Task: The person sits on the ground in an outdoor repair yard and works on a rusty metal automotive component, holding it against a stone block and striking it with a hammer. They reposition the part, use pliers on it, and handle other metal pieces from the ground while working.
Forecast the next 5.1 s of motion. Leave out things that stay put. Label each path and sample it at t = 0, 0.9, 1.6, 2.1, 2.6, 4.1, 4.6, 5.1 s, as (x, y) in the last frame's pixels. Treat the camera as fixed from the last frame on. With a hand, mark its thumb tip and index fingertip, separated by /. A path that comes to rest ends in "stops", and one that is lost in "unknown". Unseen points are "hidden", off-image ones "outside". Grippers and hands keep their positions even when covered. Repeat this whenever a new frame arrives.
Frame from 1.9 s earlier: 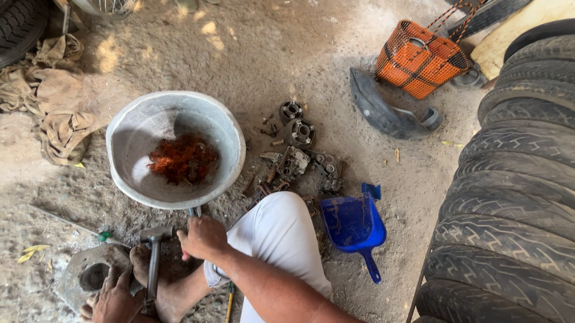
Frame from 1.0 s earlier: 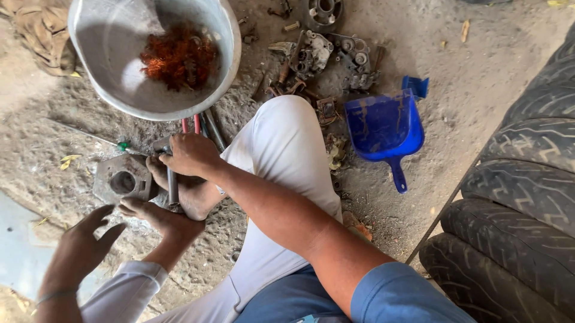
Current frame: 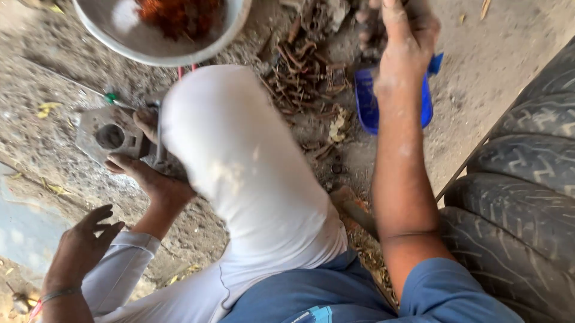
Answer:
rusty metal automotive component: hidden hidden hidden (338, 6) (132, 155) (122, 156) (115, 159) (124, 158)
left hand: (118, 226)/(109, 208) (116, 230)/(109, 218) (151, 179)/(142, 163) (145, 181)/(134, 161) (144, 169)/(122, 138) (125, 170)/(134, 162) (109, 168)/(132, 161) (127, 169)/(141, 157)
right hand: (385, 8)/(376, 14) (277, 134)/(278, 123) (283, 115)/(282, 99) (320, 14)/(322, 10) (117, 167)/(113, 154) (148, 149)/(134, 135) (133, 151)/(123, 143) (134, 136)/(128, 133)

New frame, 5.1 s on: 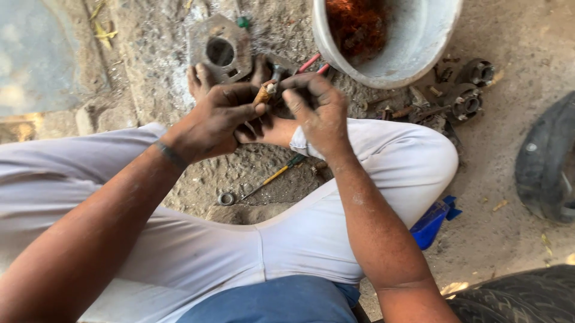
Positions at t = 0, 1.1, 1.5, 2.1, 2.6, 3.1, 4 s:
steel-handled hammer: (279, 72) (280, 89) (284, 85) (281, 46) (262, 65) (261, 67) (279, 27)
rusty metal automotive component: (261, 97) (238, 60) (232, 57) (243, 50) (246, 53) stops
left hand: (257, 108)/(268, 107) (239, 61)/(231, 60) (236, 62)/(228, 62) (242, 58)/(235, 53) (246, 58)/(240, 55) stops
right hand: (289, 92)/(289, 86) (261, 103)/(283, 96) (273, 102)/(283, 96) (270, 56)/(271, 63) (251, 71)/(261, 73) (254, 70)/(262, 75) (263, 49)/(266, 53)

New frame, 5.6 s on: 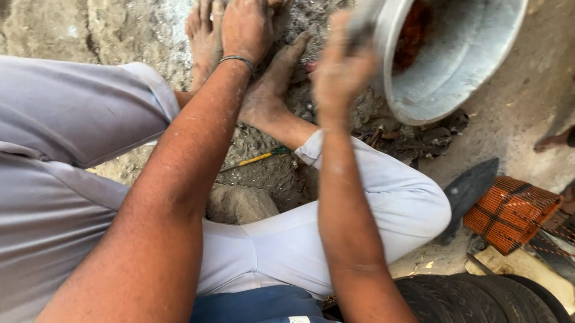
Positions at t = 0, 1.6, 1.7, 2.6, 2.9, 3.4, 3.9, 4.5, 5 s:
steel-handled hammer: (361, 22) (296, 55) (295, 50) (288, 54) (287, 38) (289, 43) (297, 43) (293, 47) (293, 47)
rusty metal automotive component: hidden hidden hidden hidden hidden outside outside (267, 2) (268, 3)
right hand: (338, 25)/(331, 30) (275, 47)/(272, 60) (276, 48)/(270, 61) (273, 37)/(270, 48) (270, 33)/(267, 48) (275, 29)/(271, 45) (278, 32)/(275, 47) stops

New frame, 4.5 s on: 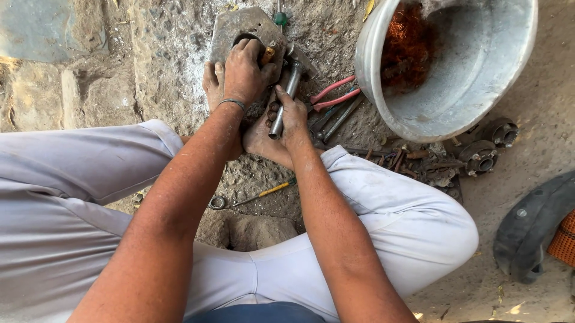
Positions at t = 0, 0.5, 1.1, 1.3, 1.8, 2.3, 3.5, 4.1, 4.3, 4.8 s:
right hand: (276, 81)/(277, 94) (275, 79)/(276, 92) (276, 81)/(277, 94) (277, 80)/(276, 94) (277, 80)/(275, 93) (275, 78)/(273, 91) (275, 79)/(274, 91) (277, 77)/(271, 91) (277, 74)/(272, 94) (323, 107)/(338, 112)

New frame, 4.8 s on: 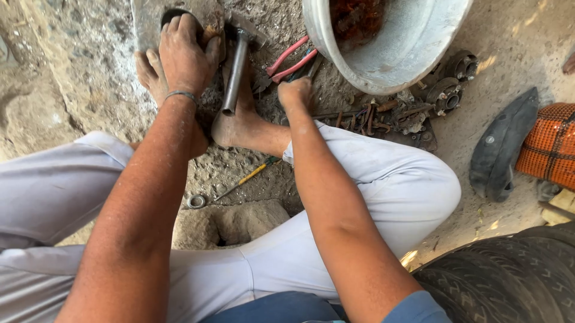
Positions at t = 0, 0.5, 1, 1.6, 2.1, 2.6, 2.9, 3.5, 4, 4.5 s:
rusty metal automotive component: (207, 34) (203, 27) (198, 20) hidden hidden (174, 7) hidden hidden hidden hidden
blue and grey metal chisel: hidden hidden (294, 59) (328, 76) (315, 82) (292, 86) (292, 73) outside outside (221, 5)
left hand: (214, 37)/(197, 32) (208, 30)/(192, 20) outside (221, 21)/(206, 7) (205, 25)/(203, 13) (210, 38)/(208, 23) (218, 20)/(222, 0) (248, 4)/outside (228, 4)/outside (240, 17)/outside
right hand: (281, 76)/(298, 78) (282, 62)/(294, 65) (286, 96)/(282, 91) (312, 95)/(319, 94) (293, 94)/(293, 86) (275, 90)/(278, 78) (281, 73)/(282, 67) (273, 57)/(277, 46) (251, 77)/(256, 73) (248, 80)/(256, 76)

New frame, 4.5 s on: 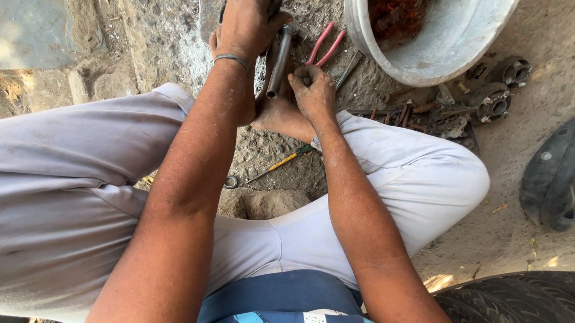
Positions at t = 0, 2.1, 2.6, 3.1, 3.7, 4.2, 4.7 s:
steel-handled hammer: (281, 56) (346, 39) (348, 61) (353, 72) (346, 74) (304, 62) (327, 63)
blue and grey metal chisel: (272, 7) hidden hidden (254, 16) (258, 23) (263, 29) (267, 33)
left hand: (288, 17)/outside (291, 16)/(284, 8) unknown
right hand: (289, 75)/(296, 73) (324, 58)/(321, 61) (323, 100)/(326, 107) (328, 106)/(329, 118) (322, 106)/(326, 115) (299, 103)/(307, 110) (306, 93)/(311, 100)

